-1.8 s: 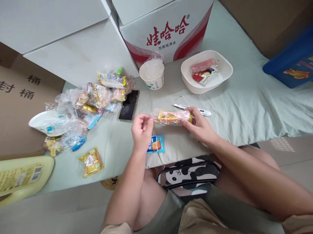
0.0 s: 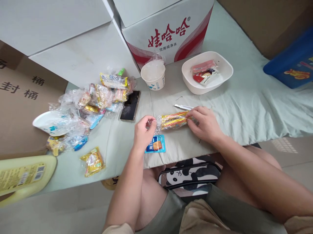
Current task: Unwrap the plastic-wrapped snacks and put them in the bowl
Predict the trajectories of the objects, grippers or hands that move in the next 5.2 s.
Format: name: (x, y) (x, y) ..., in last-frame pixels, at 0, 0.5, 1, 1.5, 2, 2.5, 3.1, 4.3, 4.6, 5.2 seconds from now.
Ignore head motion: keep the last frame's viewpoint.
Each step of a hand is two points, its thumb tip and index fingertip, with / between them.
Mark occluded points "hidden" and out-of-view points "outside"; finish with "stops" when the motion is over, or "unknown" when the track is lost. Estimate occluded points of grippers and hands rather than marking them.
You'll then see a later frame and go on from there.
bunch of yellow snack bars: (174, 120) (174, 122) (173, 122) (169, 123) (169, 123) (170, 124) (171, 126) (170, 126) stops
left hand: (154, 121)/(156, 122) (161, 127)/(163, 128) (158, 122)/(160, 124) (149, 118)/(151, 118) (148, 118)/(150, 119) (151, 119)/(153, 120) (157, 123)/(159, 124) (152, 120)/(154, 121) (146, 117)/(148, 119) (144, 115)/(144, 117)
right hand: (189, 119)/(186, 120) (186, 122)/(184, 123) (187, 121)/(185, 123) (183, 124)/(180, 122) (185, 122)/(182, 121) (185, 123)/(183, 124) (185, 126)/(183, 127) (185, 125)/(180, 126) (181, 129)/(175, 125) (189, 119)/(185, 120)

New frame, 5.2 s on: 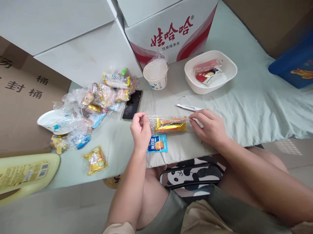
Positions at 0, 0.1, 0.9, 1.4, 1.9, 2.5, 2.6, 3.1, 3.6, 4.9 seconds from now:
clear plastic wrap: (168, 123) (168, 123) (170, 124) (169, 124) (168, 123) (170, 120) (170, 120) (171, 121) (172, 122) (175, 122)
left hand: (146, 115)/(147, 116) (146, 115)/(147, 117) (155, 119)/(157, 121) (153, 117)/(154, 119) (145, 114)/(146, 115) (158, 124)/(156, 115) (159, 123)/(156, 114) (155, 119)/(152, 116) (161, 124)/(161, 118) (159, 123)/(160, 124)
right hand: (192, 119)/(188, 120) (192, 119)/(188, 120) (188, 126)/(185, 128) (189, 124)/(186, 126) (187, 133)/(181, 134) (185, 124)/(182, 118) (185, 125)/(183, 120) (188, 127)/(191, 128) (190, 125)/(191, 127) (188, 127)/(194, 127)

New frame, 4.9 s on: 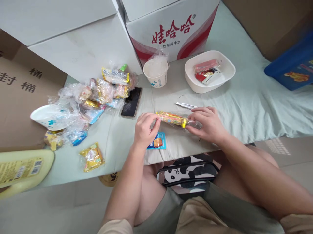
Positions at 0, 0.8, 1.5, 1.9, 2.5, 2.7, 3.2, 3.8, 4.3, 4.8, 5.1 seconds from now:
bunch of yellow snack bars: (172, 119) (172, 122) (173, 122) (173, 120) (165, 119) (166, 119) (168, 121) (172, 122) (172, 115) (177, 116) (170, 120)
clear plastic wrap: (175, 120) (177, 119) (174, 120) (174, 117) (165, 113) (169, 113) (171, 113) (174, 113) (177, 119) (180, 126) (172, 129)
left hand: (158, 120)/(160, 121) (159, 119)/(158, 121) (158, 122)/(154, 120) (158, 123)/(155, 125) (132, 104)/(137, 112) (143, 109)/(143, 113) (149, 109)/(146, 107) (154, 111)/(154, 104) (174, 125)/(181, 125) (167, 118)/(168, 110) (171, 116)/(165, 111)
right hand: (187, 124)/(192, 125) (199, 113)/(202, 110) (194, 116)/(193, 111) (193, 112)/(197, 107) (189, 118)/(194, 121) (193, 109)/(199, 115) (194, 119)/(196, 107) (188, 125)/(185, 109) (177, 128)/(174, 117) (175, 123)/(175, 113) (174, 125)/(171, 117)

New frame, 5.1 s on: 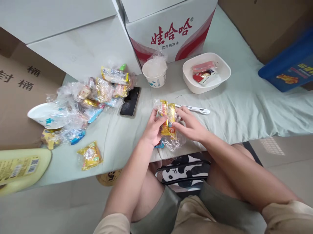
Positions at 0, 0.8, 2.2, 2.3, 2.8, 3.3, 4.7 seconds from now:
bunch of yellow snack bars: (168, 119) (167, 120) (169, 111) (168, 112) (175, 122) (171, 118) (181, 102)
clear plastic wrap: (170, 128) (171, 130) (173, 115) (173, 116) (179, 125) (174, 121) (184, 102)
left hand: (169, 115)/(163, 110) (168, 114)/(161, 110) (175, 127)/(162, 101) (178, 131)/(163, 101) (180, 136)/(174, 109) (180, 126)/(167, 104) (164, 114)/(168, 109)
right hand: (171, 124)/(169, 116) (171, 144)/(163, 119) (172, 128)/(171, 112) (171, 129)/(171, 112) (184, 114)/(179, 100) (171, 134)/(169, 105) (180, 105)/(179, 90)

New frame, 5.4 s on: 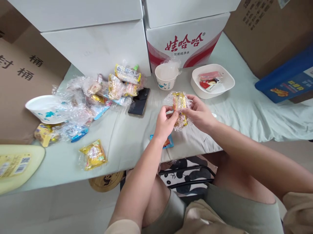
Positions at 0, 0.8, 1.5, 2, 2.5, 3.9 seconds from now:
bunch of yellow snack bars: (179, 107) (175, 113) (168, 110) (168, 110) (166, 108) (182, 114)
clear plastic wrap: (176, 109) (176, 113) (170, 110) (171, 109) (170, 109) (176, 114)
white utility knife: (213, 115) (213, 115) (191, 115) (187, 115) (205, 113) (207, 100)
left hand: (182, 109)/(173, 112) (185, 131)/(178, 103) (175, 121)/(169, 101) (176, 123)/(170, 101) (178, 118)/(165, 99) (180, 116)/(165, 97)
right hand: (180, 109)/(182, 98) (179, 109)/(179, 100) (197, 117)/(193, 126) (188, 124)/(187, 120) (209, 123)/(206, 114) (187, 117)/(183, 116)

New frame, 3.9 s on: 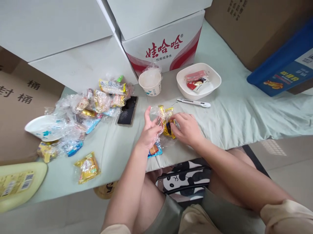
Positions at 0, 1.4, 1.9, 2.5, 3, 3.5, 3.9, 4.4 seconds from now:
bunch of yellow snack bars: (167, 122) (159, 129) (162, 130) (165, 132) (164, 125) (168, 124) (168, 123) (174, 120)
clear plastic wrap: (161, 122) (155, 127) (157, 127) (162, 132) (151, 121) (152, 124) (155, 128) (152, 126)
left hand: (164, 125)/(150, 106) (146, 116)/(143, 117) (150, 117)/(147, 118) (156, 119)/(154, 119) (144, 116)/(143, 120) (144, 116)/(144, 122) (148, 116)/(149, 122) (141, 115)/(143, 122)
right hand: (172, 124)/(169, 123) (167, 134)/(164, 124) (171, 134)/(164, 125) (170, 134)/(164, 125) (172, 129)/(165, 121) (169, 133)/(169, 128) (166, 132)/(169, 125) (174, 128)/(174, 121)

